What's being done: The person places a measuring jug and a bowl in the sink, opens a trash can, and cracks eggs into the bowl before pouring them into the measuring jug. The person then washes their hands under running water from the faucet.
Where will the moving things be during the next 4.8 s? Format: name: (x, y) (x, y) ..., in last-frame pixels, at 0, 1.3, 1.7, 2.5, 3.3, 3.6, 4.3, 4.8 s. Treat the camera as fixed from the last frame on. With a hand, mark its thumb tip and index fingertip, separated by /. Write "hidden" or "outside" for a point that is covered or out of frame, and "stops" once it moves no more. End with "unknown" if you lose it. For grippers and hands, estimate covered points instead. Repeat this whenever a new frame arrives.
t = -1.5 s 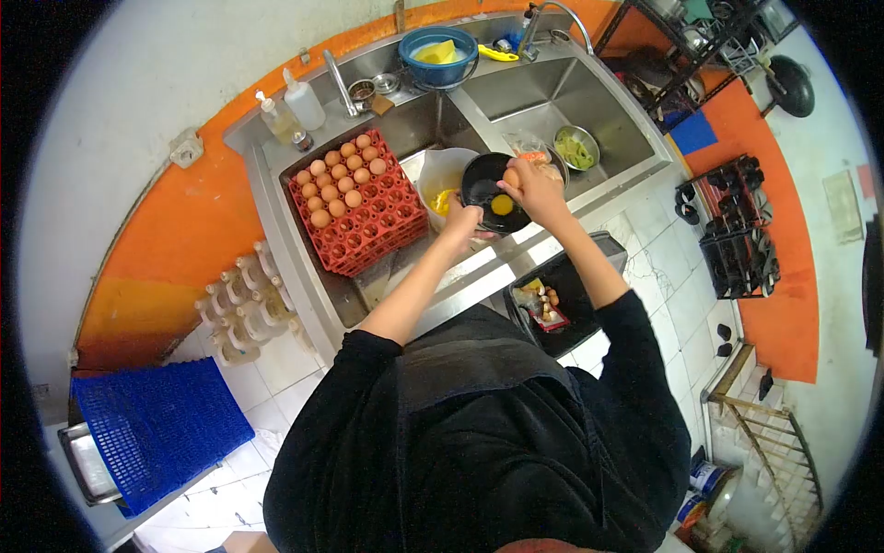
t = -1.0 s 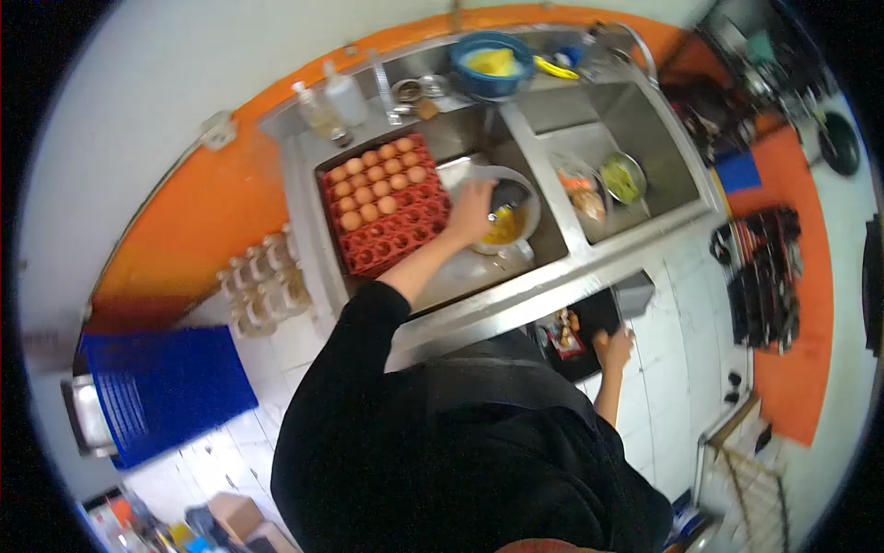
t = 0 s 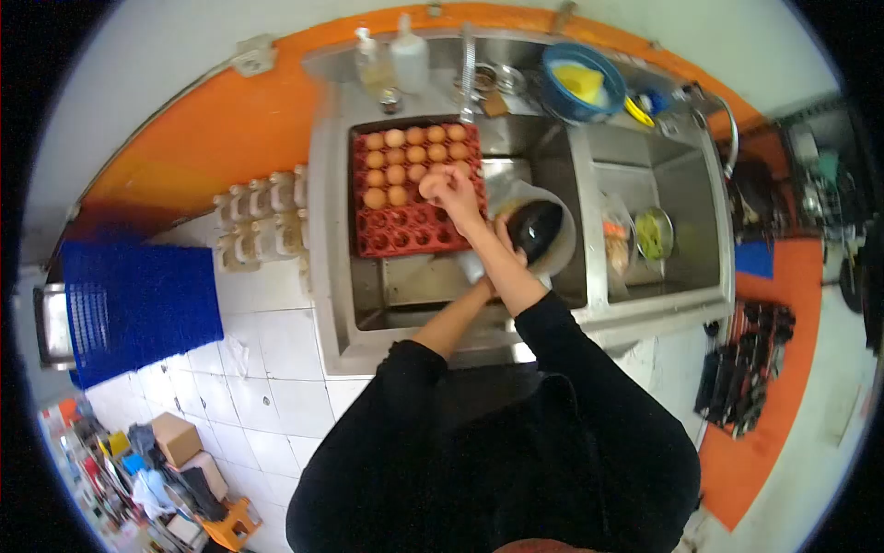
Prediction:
small black bowl: (535, 229) (562, 263) (585, 278) (577, 286) (548, 240) (541, 236) (531, 222) (530, 214)
brown egg: (432, 185) (597, 286) (583, 280) (596, 288) hidden hidden hidden hidden
brown egg: (398, 196) (398, 196) (398, 196) (398, 196) (398, 196) (397, 196) (562, 260) (575, 268)
left hand: (519, 245)/(506, 214) (541, 274)/(535, 240) (561, 291)/(556, 258) (553, 299)/(546, 259) (527, 258)/(538, 222) (520, 250)/(514, 215) (514, 236)/(505, 204) (509, 227)/(500, 194)
right hand: (431, 185)/(435, 176) (579, 289)/(592, 278) (571, 277)/(586, 270) (583, 288)/(606, 275) (536, 281)/(552, 257) (396, 210)/(402, 186) (583, 265)/(558, 242) (566, 299)/(571, 297)

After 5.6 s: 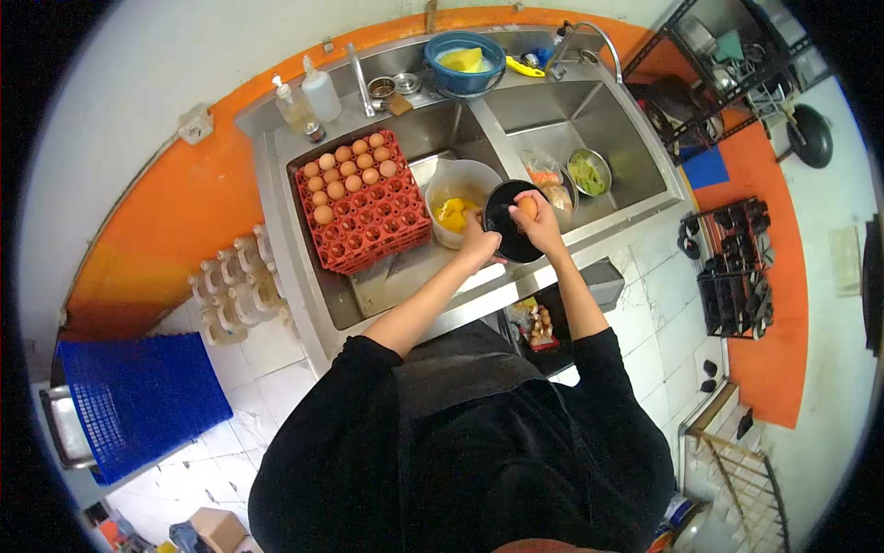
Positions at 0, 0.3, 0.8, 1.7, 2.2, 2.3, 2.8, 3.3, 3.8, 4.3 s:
small black bowl: (517, 221) (517, 223) (517, 221) (476, 195) (458, 193) (455, 190) (445, 186) (453, 192) (489, 211) (502, 214)
brown egg: (323, 214) (323, 214) (323, 214) (323, 214) (321, 216) (320, 215) (482, 199) (498, 206) (513, 212) (503, 202)
left hand: (497, 238)/(484, 213) (498, 240)/(486, 213) (498, 240)/(485, 213) (459, 210)/(469, 181) (455, 219)/(427, 194) (452, 216)/(424, 192) (437, 206)/(415, 189) (440, 210)/(419, 192) (476, 229)/(456, 206) (487, 234)/(472, 208)
right hand: (509, 211)/(517, 204) (507, 209)/(519, 199) (510, 206)/(533, 188) (549, 258)/(565, 238) (321, 225)/(313, 204) (320, 222)/(314, 200) (486, 172)/(463, 182) (513, 239)/(521, 234) (499, 216)/(505, 205) (489, 206)/(507, 196)

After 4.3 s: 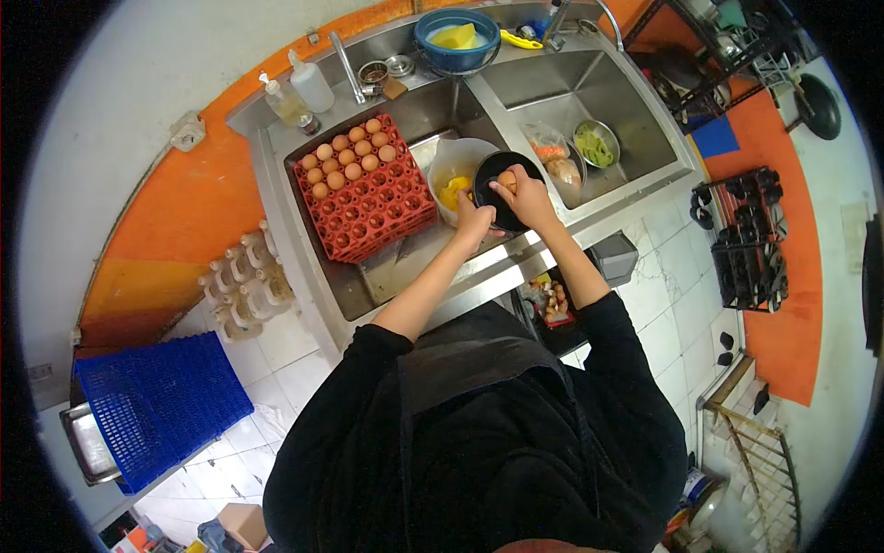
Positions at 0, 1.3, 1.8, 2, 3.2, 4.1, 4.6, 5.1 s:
small black bowl: (507, 192) (496, 188) (504, 191) (505, 196) (488, 186) (510, 192) (503, 191) (472, 165)
left hand: (492, 214)/(475, 188) (458, 172)/(471, 183) (463, 172)/(477, 184) (465, 177)/(477, 188) (450, 171)/(457, 178) (478, 172)/(475, 174) (468, 171)/(472, 177) (452, 172)/(443, 144)
right hand: (492, 186)/(510, 174) (550, 224)/(556, 209) (483, 204)/(482, 194) (486, 206)/(486, 198) (596, 305)/(598, 294) (501, 187)/(504, 139) (519, 166)/(509, 149) (597, 270)/(598, 267)

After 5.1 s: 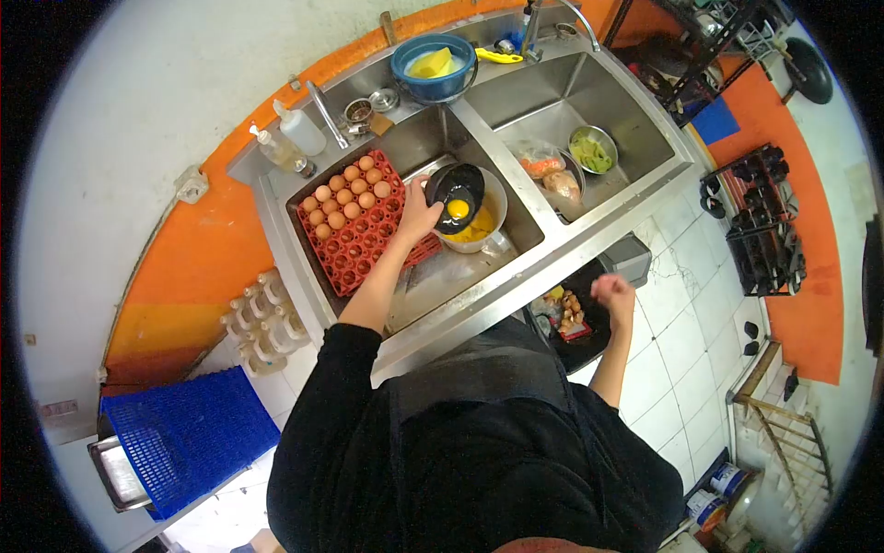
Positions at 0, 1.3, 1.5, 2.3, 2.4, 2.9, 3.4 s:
small black bowl: (454, 198) (540, 200) (537, 197) (514, 156) stops
left hand: (441, 203)/(430, 177) (517, 211)/(503, 204) (514, 205)/(496, 201) (312, 94)/(323, 95) stops
right hand: (599, 283)/(600, 280) (596, 179)/(603, 160) (549, 154)/(552, 133) (378, 155)/(359, 137) (377, 163)/(359, 144) (360, 299)/(365, 301) (385, 309)/(384, 315)

